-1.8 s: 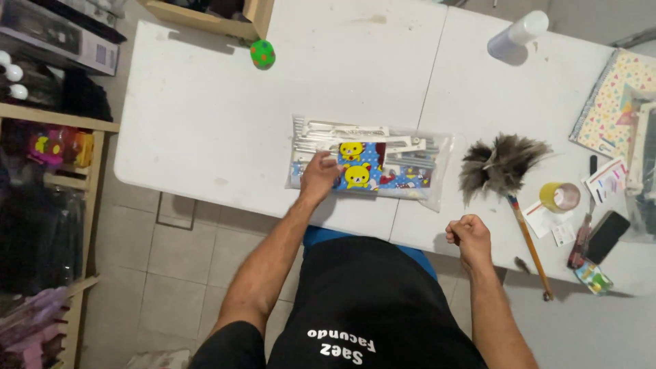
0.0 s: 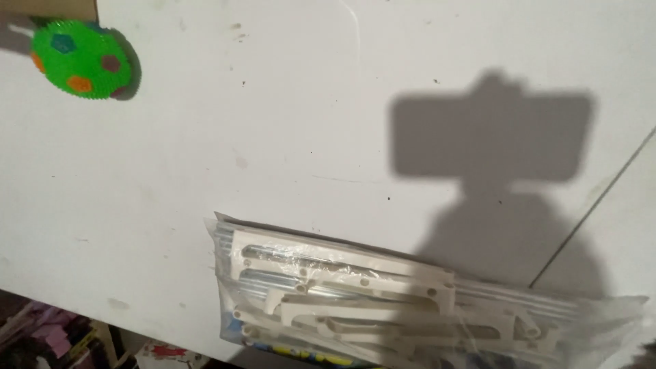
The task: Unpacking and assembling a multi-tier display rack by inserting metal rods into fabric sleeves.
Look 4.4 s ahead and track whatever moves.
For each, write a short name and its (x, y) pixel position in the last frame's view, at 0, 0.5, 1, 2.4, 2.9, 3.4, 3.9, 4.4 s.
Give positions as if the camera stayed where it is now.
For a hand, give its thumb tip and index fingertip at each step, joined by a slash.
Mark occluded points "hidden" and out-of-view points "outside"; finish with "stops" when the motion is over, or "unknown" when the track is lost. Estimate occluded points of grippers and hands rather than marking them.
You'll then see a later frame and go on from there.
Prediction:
clear plastic zip bag: (410, 302) (410, 302) (410, 302) (364, 285) (362, 272) (331, 290) (321, 286) (329, 301)
rolled blue bear-print fabric sleeves: (308, 354) (308, 354) (308, 354) (341, 247) (332, 213) (297, 230) (289, 232) (286, 238)
bundle of long metal rods and white brackets: (379, 297) (379, 297) (379, 297) (363, 302) (368, 300) (340, 319) (320, 312) (331, 331)
left hand: (303, 277)/(293, 259) (285, 246)/(285, 238) (223, 318)/(228, 305) (246, 350)/(242, 352) outside outside outside outside

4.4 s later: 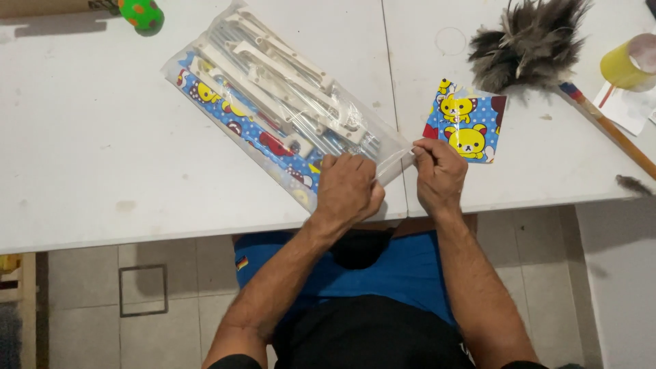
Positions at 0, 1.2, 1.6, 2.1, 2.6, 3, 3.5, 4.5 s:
clear plastic zip bag: (287, 113) (294, 117) (304, 131) (296, 130) (302, 131) (302, 127) (303, 131) (340, 148)
rolled blue bear-print fabric sleeves: (256, 133) (266, 141) (270, 150) (268, 145) (267, 146) (265, 141) (265, 142) (311, 183)
bundle of long metal rods and white brackets: (285, 90) (287, 98) (289, 103) (275, 104) (276, 103) (275, 101) (273, 104) (290, 137)
left hand: (377, 181)/(368, 181) (377, 223)/(368, 226) (328, 222)/(316, 208) (315, 202)/(287, 175) (313, 198)/(285, 177) (329, 187)/(288, 147) (321, 191)/(281, 147) (187, 157)/(188, 151)
right hand: (418, 145)/(413, 145) (362, 197)/(373, 194) (343, 166)/(368, 122) (307, 176)/(323, 155) (294, 161)/(326, 132) (302, 171)/(331, 152) (304, 186)/(318, 157) (352, 190)/(329, 149)

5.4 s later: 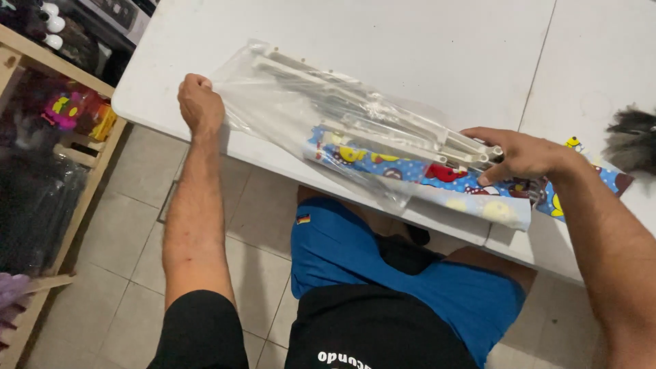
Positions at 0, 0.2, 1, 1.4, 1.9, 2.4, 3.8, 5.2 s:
clear plastic zip bag: (328, 121) (308, 113) (252, 101) (249, 98) (247, 90) (237, 89) (241, 98) (342, 85)
rolled blue bear-print fabric sleeves: (422, 176) (453, 175) (501, 171) (475, 186) stops
bundle of long metal rods and white brackets: (405, 128) (438, 128) (487, 118) (499, 122) (492, 123) stops
long metal rod: hidden hidden (488, 69) (488, 69) (488, 69) (496, 47) (333, 3) (333, 3)
left hand: (200, 94)/(209, 90) (185, 92)/(192, 86) (226, 96)/(198, 70) (366, 133)/(345, 100) (348, 116)/(346, 110) (352, 120)/(349, 108) (341, 117)/(343, 117) (341, 119)/(342, 108)
right hand: (483, 183)/(461, 136) (517, 174)/(491, 129) (546, 144)/(543, 94) (414, 110)/(410, 89) (362, 121)/(352, 117) (491, 45)/(482, 51) (349, 121)/(339, 111) (445, 106)/(449, 104)

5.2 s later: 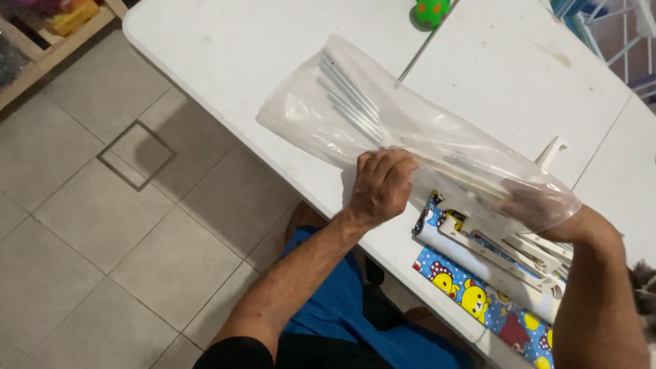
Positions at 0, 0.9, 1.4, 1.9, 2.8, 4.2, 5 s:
clear plastic zip bag: (410, 133) (408, 131) (404, 127) (406, 126) (386, 135) (393, 140) (398, 126)
rolled blue bear-print fabric sleeves: (492, 287) (492, 287) (492, 287) (492, 287) (492, 287) (476, 276) (471, 284)
white plastic bracket: hidden (576, 95) (449, 21) stops
white plastic bracket: hidden (576, 110) (481, 50) stops
white plastic bracket: (548, 156) (548, 156) (557, 139) (543, 63) (463, 49) stops
left hand: (402, 173)/(413, 165) (406, 174)/(413, 150) (408, 175)/(414, 152) (409, 176)/(417, 154) (403, 190)/(418, 183) (392, 187)/(417, 176) (432, 204)/(432, 202)
right hand: (499, 201)/(495, 195) (589, 152)/(584, 169) (544, 132)/(558, 142) (549, 89)/(566, 91) (478, 242)/(460, 224) (509, 321)/(510, 324) (467, 216)/(454, 189)

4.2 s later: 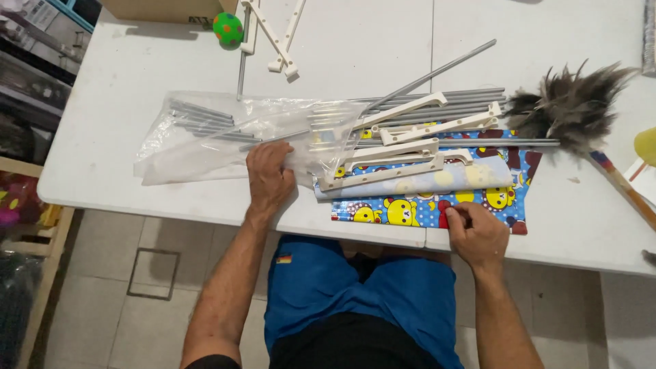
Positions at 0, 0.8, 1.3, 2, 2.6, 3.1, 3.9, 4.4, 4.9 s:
clear plastic zip bag: (251, 138) (249, 130) (220, 130) (261, 144) (255, 143) (258, 145) (237, 148) (235, 146) (117, 178)
white plastic bracket: (400, 110) (400, 110) (400, 110) (400, 110) (400, 110) (400, 110) (400, 110) (400, 110) (222, 127)
bunch of short metal rods: (207, 119) (207, 119) (207, 119) (207, 119) (201, 131) (198, 132) (456, 150) (488, 199) (482, 201)
left hand: (282, 171)/(292, 150) (303, 163)/(302, 162) (296, 157)/(276, 145) (286, 179)/(277, 165) (281, 190)/(269, 178) (281, 191)/(271, 179) (204, 179)/(188, 162) (122, 144)/(127, 150) outside
right hand: (449, 208)/(455, 209) (329, 154)/(310, 141) (306, 163)/(277, 145) (288, 141)/(287, 135) (222, 149)/(207, 116) (223, 145)/(230, 132) (471, 171)/(468, 162) (472, 217)/(478, 224) (468, 219)/(478, 230)

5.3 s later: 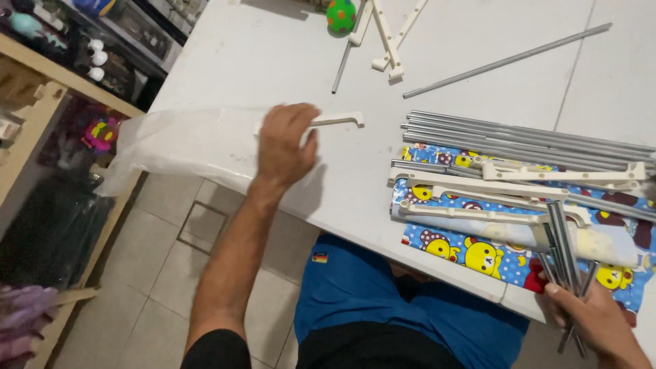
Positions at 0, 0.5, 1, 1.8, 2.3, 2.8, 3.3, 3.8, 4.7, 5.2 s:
clear plastic zip bag: (190, 146) (190, 146) (190, 146) (190, 146) (190, 146) (190, 146) (190, 146) (190, 146) (232, 64) (233, 54)
long metal rod: (507, 60) (492, 29) (400, 35) (377, 33) stops
white plastic bracket: (405, 29) (405, 29) (381, 11) (401, 31) (396, 36) stops
white plastic bracket: (385, 36) (385, 36) (366, 17) (372, 27) stops
white plastic bracket: (323, 121) (323, 121) (323, 121) (323, 121) (322, 132) (427, 48) (406, 34) stops
bunch of short metal rods: (567, 269) (590, 270) (593, 271) (592, 266) (592, 271) (597, 275) (599, 277) (594, 264) hidden hidden
left hand: (312, 131)/(319, 112) (426, 72)/(431, 63) (377, 54)/(376, 45) (387, 55)/(379, 50) (319, 119)/(318, 123) (409, 54)/(418, 49) (465, 283)/(479, 262) (437, 352)/(453, 306) (292, 79)/(271, 64) (341, 53)/(333, 36)
right hand: (545, 281)/(548, 294) (552, 284)/(549, 282) (556, 286)/(551, 281) (556, 284)/(553, 281) (556, 283)/(555, 281) (559, 284)/(562, 294) (563, 287)/(559, 287) (558, 297)/(557, 300) unknown

